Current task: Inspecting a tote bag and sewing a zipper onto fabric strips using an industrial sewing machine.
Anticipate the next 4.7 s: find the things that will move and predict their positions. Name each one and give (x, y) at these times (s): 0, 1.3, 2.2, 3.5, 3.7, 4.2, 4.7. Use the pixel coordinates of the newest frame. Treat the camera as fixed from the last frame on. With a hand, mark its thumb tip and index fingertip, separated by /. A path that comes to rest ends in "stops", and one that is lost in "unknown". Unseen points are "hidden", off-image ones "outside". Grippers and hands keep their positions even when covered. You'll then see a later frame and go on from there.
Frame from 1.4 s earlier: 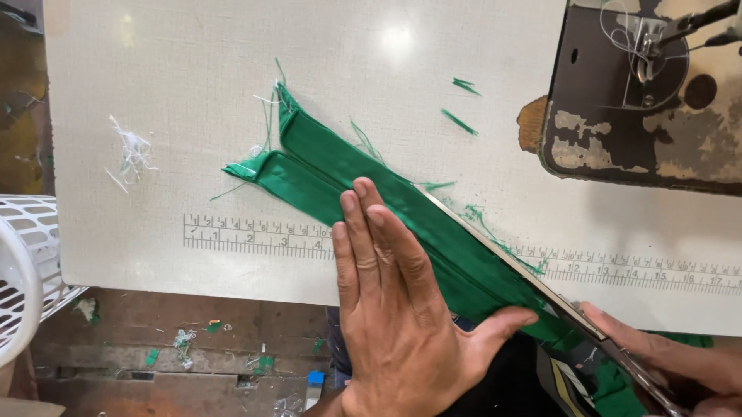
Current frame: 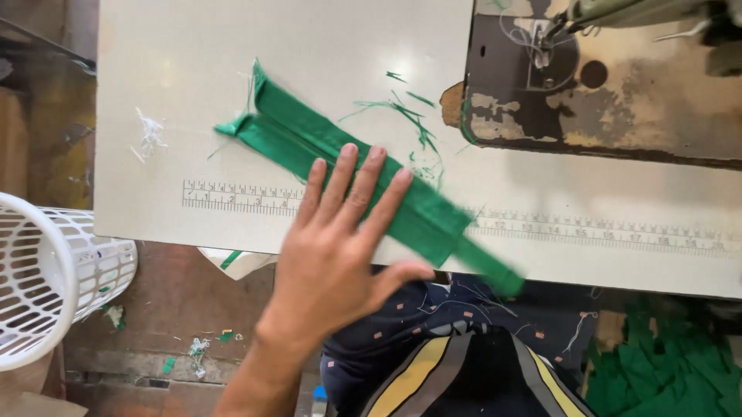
green zippered fabric strip: (369, 188) (590, 331) (536, 161) (574, 216) (620, 229) outside hidden
left hand: (434, 273)/(400, 170) (604, 361)/(649, 360) (549, 254)/(552, 155) (605, 331)/(541, 205) (533, 231)/(541, 185) (484, 302)/(486, 294) (298, 361)/(261, 348)

